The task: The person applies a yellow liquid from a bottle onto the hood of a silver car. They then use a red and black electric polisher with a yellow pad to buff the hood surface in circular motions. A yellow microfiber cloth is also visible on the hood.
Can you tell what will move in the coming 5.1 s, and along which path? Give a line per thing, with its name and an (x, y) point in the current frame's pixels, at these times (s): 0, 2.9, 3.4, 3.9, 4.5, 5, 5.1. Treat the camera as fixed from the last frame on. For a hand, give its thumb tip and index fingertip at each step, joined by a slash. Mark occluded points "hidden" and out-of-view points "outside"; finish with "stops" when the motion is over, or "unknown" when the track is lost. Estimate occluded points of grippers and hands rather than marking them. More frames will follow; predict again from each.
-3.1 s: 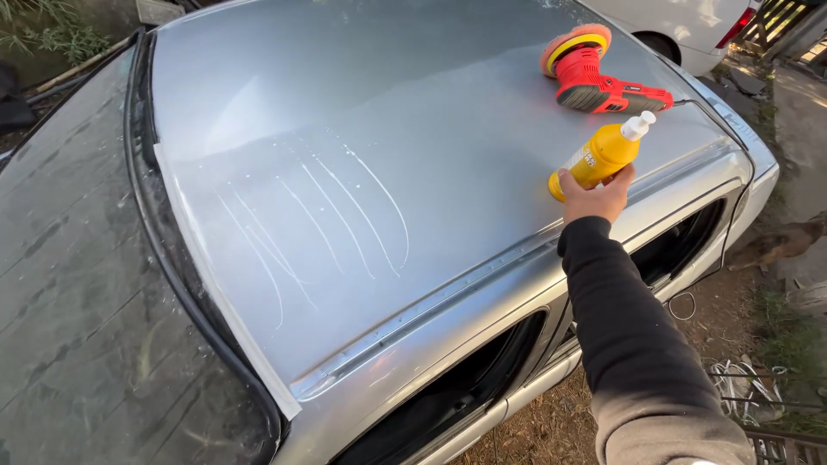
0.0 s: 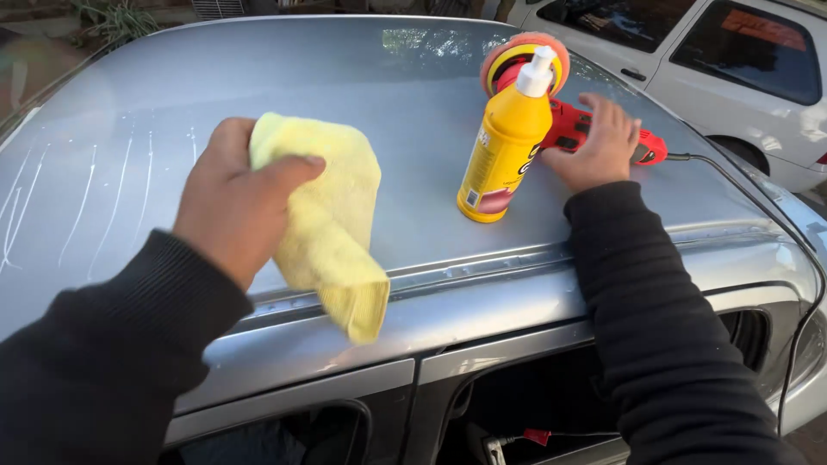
yellow microfiber cloth: (328, 213) hidden (447, 218) stops
red and black electric polisher: (569, 123) hidden hidden outside hidden hidden hidden

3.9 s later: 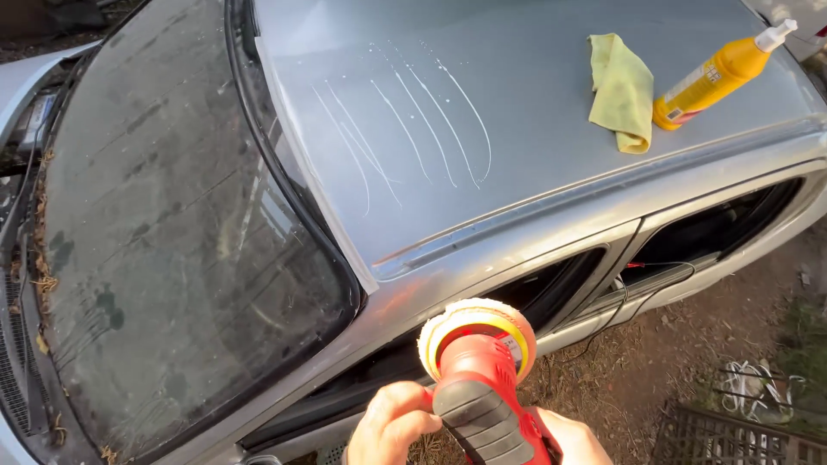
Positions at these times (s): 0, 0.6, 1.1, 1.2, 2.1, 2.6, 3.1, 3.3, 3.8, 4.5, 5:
red and black electric polisher: (481, 394) (394, 424) (368, 309) (376, 278) (398, 224) (399, 204) (417, 171) (424, 167) (427, 158) (393, 149) (304, 90)
left hand: (450, 446)/(437, 424) (408, 452)/(392, 388) (302, 244)/(308, 216) (319, 201)/(325, 183) (353, 142)/(359, 138) (363, 133)/(370, 128) (403, 117)/(373, 86) (430, 136)/(364, 67) (428, 140)/(371, 72) (391, 116)/(349, 65) (302, 54)/(271, 15)
right hand: outside/(490, 437) outside/(430, 435) (496, 428)/(465, 371) (489, 389)/(462, 345) (471, 332)/(470, 279) (467, 326)/(469, 258) (451, 282)/(470, 230) (459, 266)/(475, 220) (466, 243)/(476, 209) (436, 200)/(442, 185) (331, 127)/(339, 117)

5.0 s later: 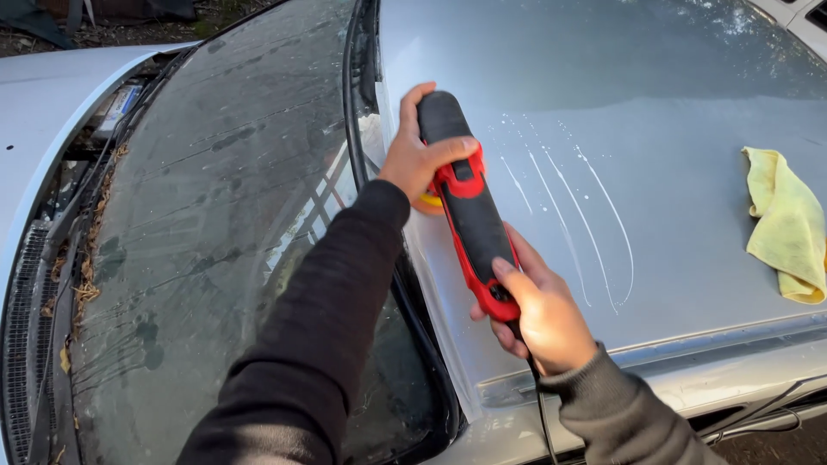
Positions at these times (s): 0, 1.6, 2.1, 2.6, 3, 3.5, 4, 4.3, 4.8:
red and black electric polisher: (463, 187) (415, 156) (413, 134) (498, 154) (582, 139) (578, 186) (496, 265) (547, 256) (681, 261)
left hand: (471, 145)/(435, 84) (456, 107)/(453, 94) (413, 87)/(382, 34) (512, 105)/(482, 48) (595, 94)/(559, 46) (599, 141)/(564, 82) (496, 212)/(452, 147) (553, 206)/(505, 139) (707, 217)/(663, 140)

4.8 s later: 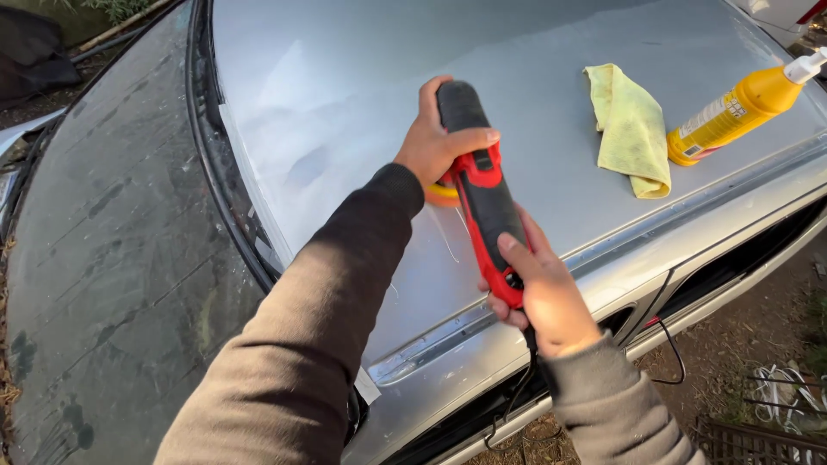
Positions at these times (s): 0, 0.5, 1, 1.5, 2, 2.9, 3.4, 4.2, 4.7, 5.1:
red and black electric polisher: (481, 178) (363, 270) (412, 331) (519, 253) (410, 363) (550, 298) (483, 160) (327, 108) (266, 164) (299, 200)
left hand: (486, 133)/(445, 75) (365, 224)/(317, 158) (410, 284)/(348, 210) (526, 212)/(482, 134) (413, 330)/(363, 239) (563, 260)/(522, 171) (498, 113)/(465, 57) (321, 58)/(285, 20) (246, 113)/(208, 78) (281, 156)/(237, 117)
right hand: (497, 236)/(498, 201) (397, 341)/(408, 284) (448, 416)/(448, 345) (542, 332)/(536, 278) (446, 457)/(452, 378) (565, 380)/(557, 321) (506, 202)/(498, 180) (345, 146)/(347, 120) (307, 233)/(306, 180) (335, 281)/(345, 232)

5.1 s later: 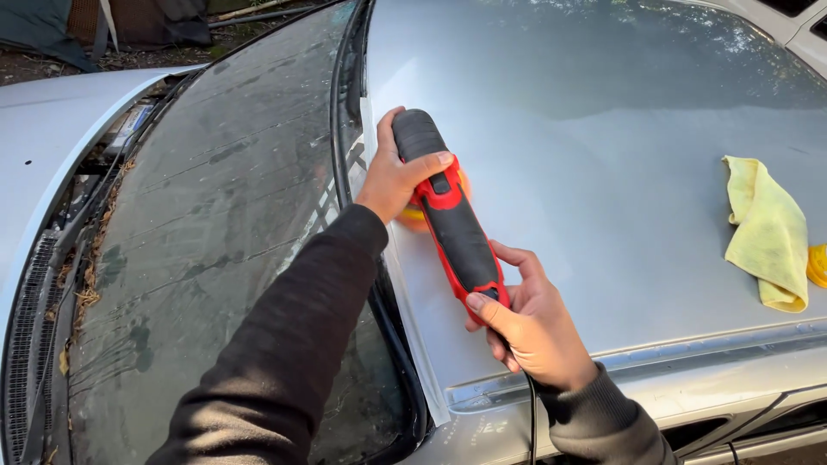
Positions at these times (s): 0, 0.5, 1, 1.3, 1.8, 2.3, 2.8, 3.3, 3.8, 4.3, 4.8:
red and black electric polisher: (446, 204) (454, 214) (414, 127) (412, 115) (457, 112) (537, 102) (580, 121) (495, 129) (418, 157) (515, 154) (622, 151)
left hand: (443, 157)/(401, 108) (453, 164)/(410, 113) (413, 77)/(384, 41) (406, 65)/(382, 36) (458, 62)/(434, 31) (545, 57)/(519, 25) (601, 77)/(577, 42) (506, 87)/(485, 48) (414, 111)/(386, 73) (520, 99)/(489, 61) (637, 106)/(610, 66)
right hand: (471, 298)/(481, 249) (483, 287)/(492, 257) (446, 178)/(439, 149) (450, 160)/(433, 136) (497, 158)/(479, 137) (581, 151)/(559, 132) (607, 161)/(566, 166) (524, 172)/(489, 183) (458, 197)/(431, 207) (562, 197)/(523, 197) (661, 197)/(613, 198)

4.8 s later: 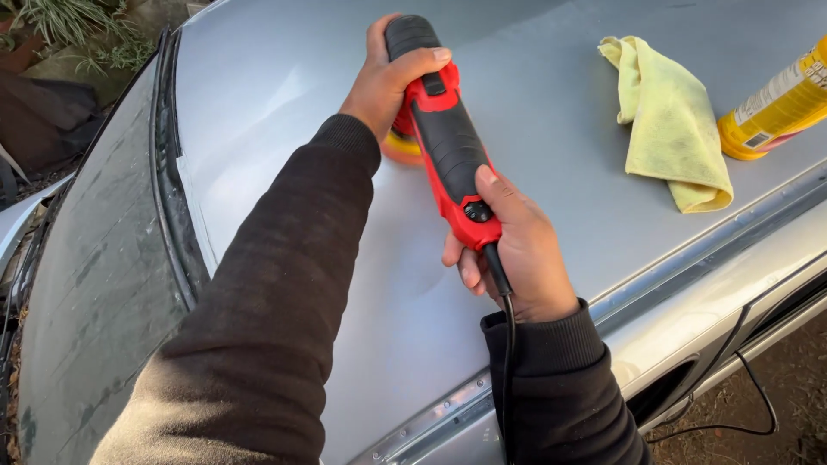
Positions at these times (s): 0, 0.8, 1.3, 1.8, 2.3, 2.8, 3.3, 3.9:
red and black electric polisher: (441, 119) (278, 254) (225, 338) (336, 297) (497, 216) (411, 299) (260, 409) (357, 424)
left hand: (435, 56)/(403, 15) (266, 183)/(235, 122) (198, 266)/(159, 206) (316, 218)/(267, 151) (495, 145)/(441, 79) (409, 224)/(362, 140) (245, 334)/(198, 253) (338, 343)/(269, 258)
right hand: (486, 168)/(446, 183) (317, 335)/(302, 339) (262, 421)/(262, 411) (390, 389)/(367, 397) (557, 309)/(512, 334) (477, 403)/(441, 424) outside outside

